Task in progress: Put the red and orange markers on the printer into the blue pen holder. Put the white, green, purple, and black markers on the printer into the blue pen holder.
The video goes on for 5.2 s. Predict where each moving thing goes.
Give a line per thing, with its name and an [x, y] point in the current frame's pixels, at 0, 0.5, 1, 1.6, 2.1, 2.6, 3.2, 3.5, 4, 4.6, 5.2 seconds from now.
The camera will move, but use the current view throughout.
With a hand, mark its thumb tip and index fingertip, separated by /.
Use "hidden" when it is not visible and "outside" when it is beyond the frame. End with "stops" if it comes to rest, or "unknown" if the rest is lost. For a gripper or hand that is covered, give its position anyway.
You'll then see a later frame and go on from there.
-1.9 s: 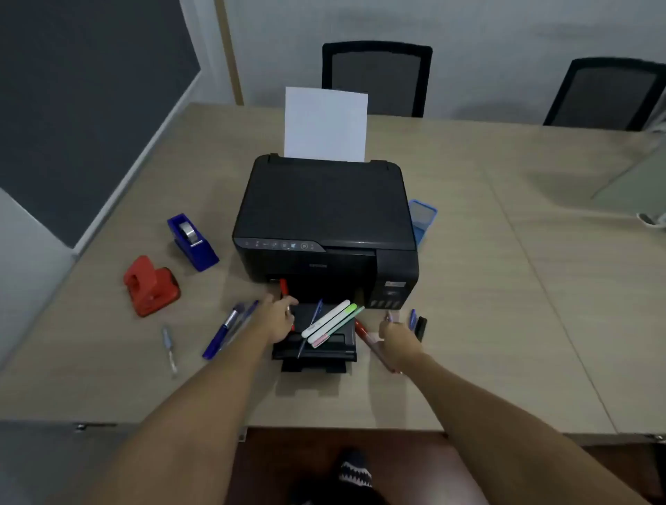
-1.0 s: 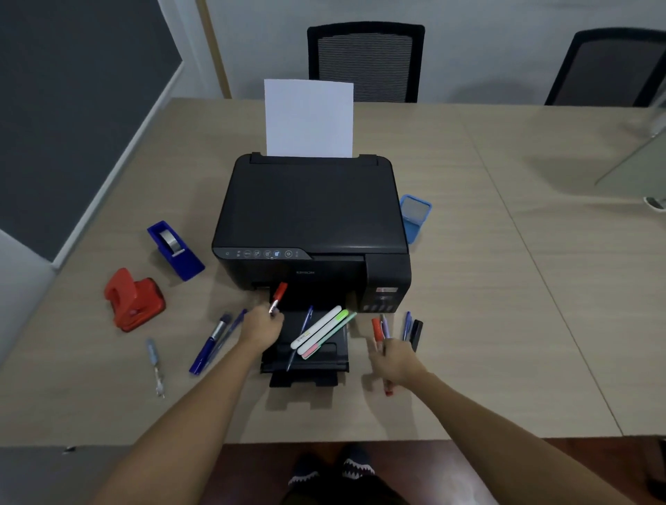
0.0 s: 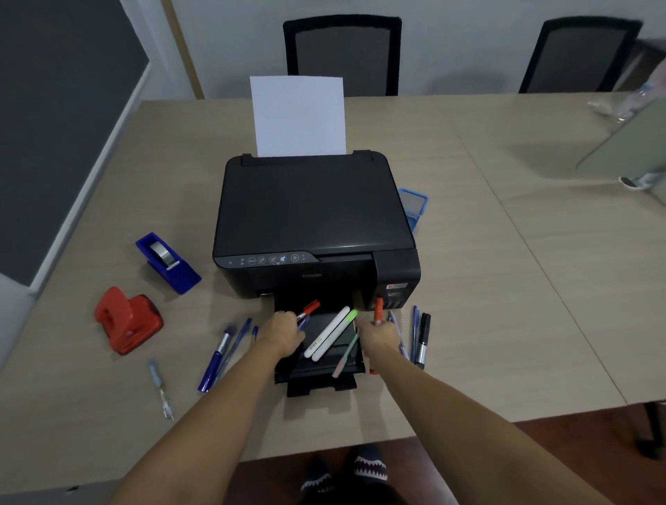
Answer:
red-capped white marker: [305, 313] [348, 256] [411, 151] [406, 176] [403, 194] stops
orange-red marker: [377, 328] [444, 274] [481, 180] [431, 189] [420, 201] stops
blue ballpoint pen: [302, 324] [331, 283] [422, 155] [413, 190] [418, 197] [418, 197] [418, 197] [418, 197] [418, 197] [418, 197] hidden
green pen with pink cap: [347, 354] [438, 316] [462, 194] hidden hidden hidden hidden hidden hidden hidden hidden
pair of white and green markers: [331, 334] [331, 334] [331, 334] [331, 334] [331, 334] [331, 334] [331, 334] [325, 327] [335, 323] [403, 215] [386, 187]
purple pen: [399, 335] [399, 335] [399, 335] [399, 335] [399, 335] [399, 335] [399, 335] [398, 335] [397, 338] [476, 240] [441, 185]
left hand: [298, 331]/[290, 328] [349, 274]/[350, 278] [427, 167]/[435, 160] [412, 193]/[414, 180] [414, 160]/[409, 144] [349, 197]/[343, 179] [322, 333]/[325, 326] [306, 331]/[304, 323] [339, 336]/[327, 327] [435, 221]/[446, 219] [419, 176]/[422, 176]
right hand: [362, 322]/[365, 331] [427, 250]/[439, 270] [479, 171]/[480, 177] [425, 180]/[429, 185] [449, 154]/[442, 165] [426, 183]/[420, 192] [415, 325]/[410, 330] [402, 333]/[403, 334] [393, 334]/[399, 334] [479, 236]/[484, 236] [444, 183]/[442, 186]

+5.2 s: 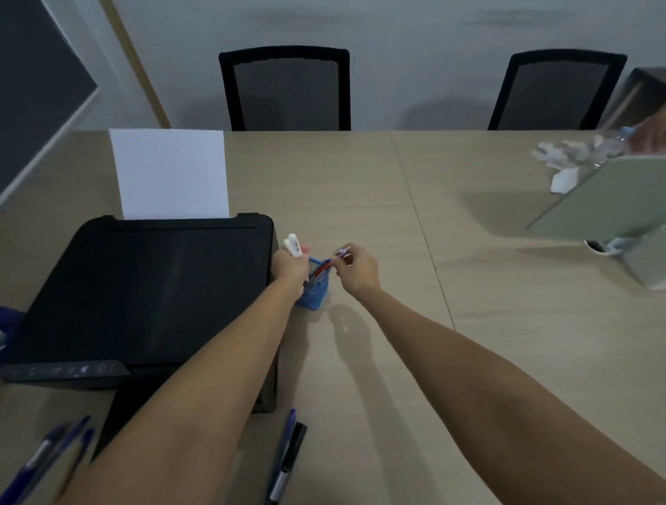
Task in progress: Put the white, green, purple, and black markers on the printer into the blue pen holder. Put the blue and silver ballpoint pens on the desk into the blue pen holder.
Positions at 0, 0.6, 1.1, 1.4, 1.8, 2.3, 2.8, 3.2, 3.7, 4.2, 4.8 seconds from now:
pair of white and green markers: [293, 248] [308, 268] [308, 268] [308, 268] [308, 268] hidden hidden hidden hidden hidden hidden
blue ballpoint pen: [282, 450] [282, 450] [282, 450] [274, 457] [290, 436] [285, 274] [302, 267] [299, 281] hidden hidden hidden
black marker: [287, 462] [287, 462] [287, 462] [299, 471] [347, 441] [349, 278] [327, 263] [322, 265] stops
blue marker: [31, 465] [31, 465] [31, 465] [31, 465] [31, 465] [31, 465] [31, 465] [31, 465] [31, 465] [31, 465] [31, 451]
left hand: [303, 251]/[307, 250] [300, 276]/[304, 261] [250, 473]/[255, 482] [271, 465]/[266, 471] [280, 456]/[282, 445] [299, 276]/[300, 277] [309, 274]/[302, 275] [293, 238]/[286, 229] [60, 248]/[59, 236] outside [7, 471]/[13, 460]
right hand: [335, 259]/[335, 261] [347, 302]/[345, 305] [309, 428]/[317, 441] [301, 442]/[312, 452] [355, 411]/[363, 427] [366, 267]/[365, 270] [330, 260]/[329, 256] [337, 229]/[335, 232] [169, 215]/[177, 226] outside [57, 448]/[70, 445]

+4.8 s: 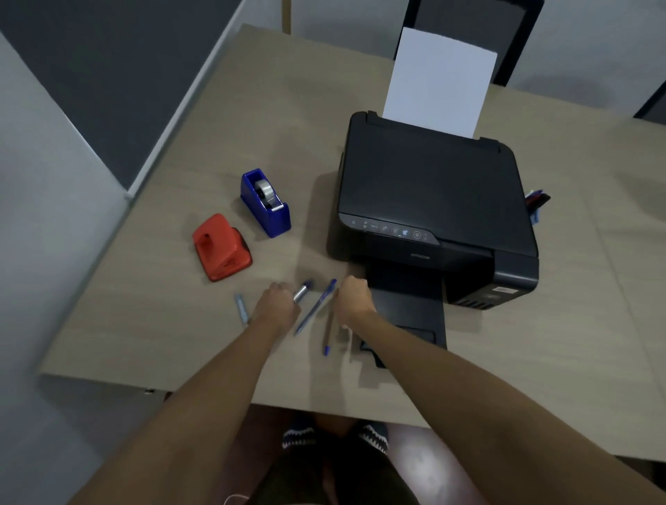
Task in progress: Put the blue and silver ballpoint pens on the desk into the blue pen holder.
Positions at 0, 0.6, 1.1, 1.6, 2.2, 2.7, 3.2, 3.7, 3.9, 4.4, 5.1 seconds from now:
blue marker: [298, 296] [315, 298] [205, 310] [171, 333] [400, 146] [574, 173] [548, 197] [538, 206] hidden hidden hidden
blue ballpoint pen: [316, 305] [327, 296] [207, 289] [173, 310] [404, 115] [575, 157] hidden hidden hidden hidden hidden
tan pen with blue cap: [330, 329] [339, 311] [301, 298] [247, 310] [494, 118] [611, 189] [549, 202] hidden hidden hidden hidden
silver and light blue pen: [242, 310] [242, 310] [242, 310] [235, 313] [494, 97] [649, 178] hidden hidden hidden hidden hidden
blue mesh pen holder: [534, 213] [534, 213] [534, 213] [534, 213] [534, 213] [534, 213] [534, 213] [534, 213] [567, 202] [514, 214] [534, 207]
left hand: [293, 304]/[286, 298] [308, 309]/[302, 304] [213, 317]/[217, 305] [178, 313]/[181, 317] [410, 126]/[416, 136] [579, 172]/[592, 167] [553, 182]/[557, 179] [533, 188]/[530, 185] [557, 194]/[551, 184] [513, 222]/[504, 219] [542, 201]/[534, 205]
right hand: [341, 294]/[340, 296] [331, 304]/[343, 298] [282, 290]/[292, 289] [250, 316]/[256, 312] [474, 112]/[474, 133] [621, 176]/[617, 187] [569, 173]/[559, 196] [551, 207]/[541, 211] [553, 211]/[535, 209] [541, 206]/[521, 199] [559, 196]/[541, 193]

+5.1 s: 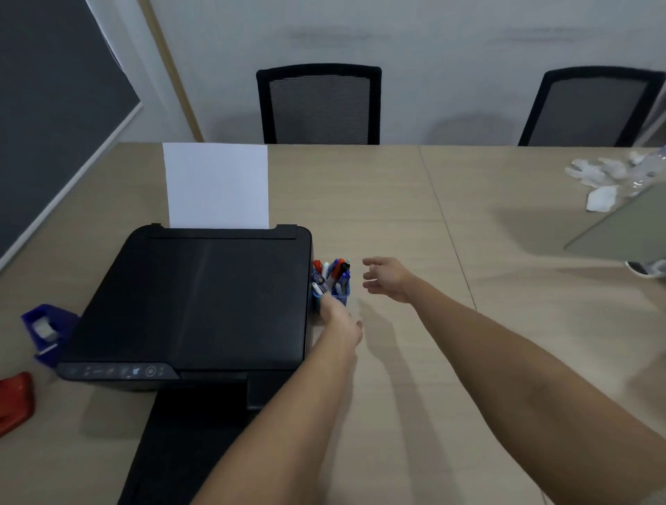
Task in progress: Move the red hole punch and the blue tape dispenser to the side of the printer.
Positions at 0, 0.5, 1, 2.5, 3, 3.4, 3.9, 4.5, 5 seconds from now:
red hole punch: [15, 403] [15, 403] [15, 403] outside [23, 295] [282, 333] [378, 408] [364, 412] [351, 376]
blue tape dispenser: [49, 333] [49, 333] [49, 333] outside [112, 227] [385, 292] [456, 387] [436, 409] [422, 395]
left hand: [331, 288]/[340, 288] [178, 221]/[192, 232] outside outside outside [231, 349]/[243, 340] [363, 408]/[364, 406] [355, 437]/[341, 406] [373, 439]/[369, 392]
right hand: [373, 271]/[364, 266] [306, 224]/[303, 222] outside/[13, 295] outside/[3, 317] [90, 253]/[134, 230] [381, 315]/[415, 298] [451, 401]/[481, 397] [428, 435]/[454, 439] [428, 432]/[446, 408]

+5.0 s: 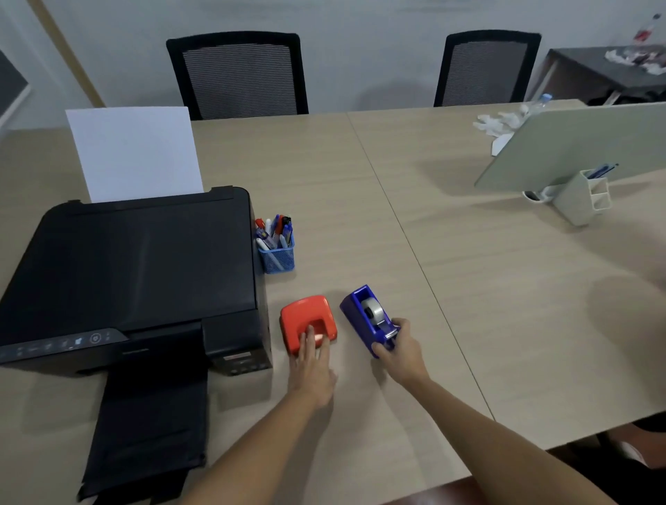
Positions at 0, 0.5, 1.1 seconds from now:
red hole punch: [308, 323] [294, 289] [292, 286]
blue tape dispenser: [369, 319] [336, 273] [328, 263]
left hand: [333, 366]/[324, 329] [313, 329]/[312, 306] [310, 330]/[309, 301]
right hand: [378, 347]/[391, 325] [332, 298]/[348, 287] [318, 286]/[338, 278]

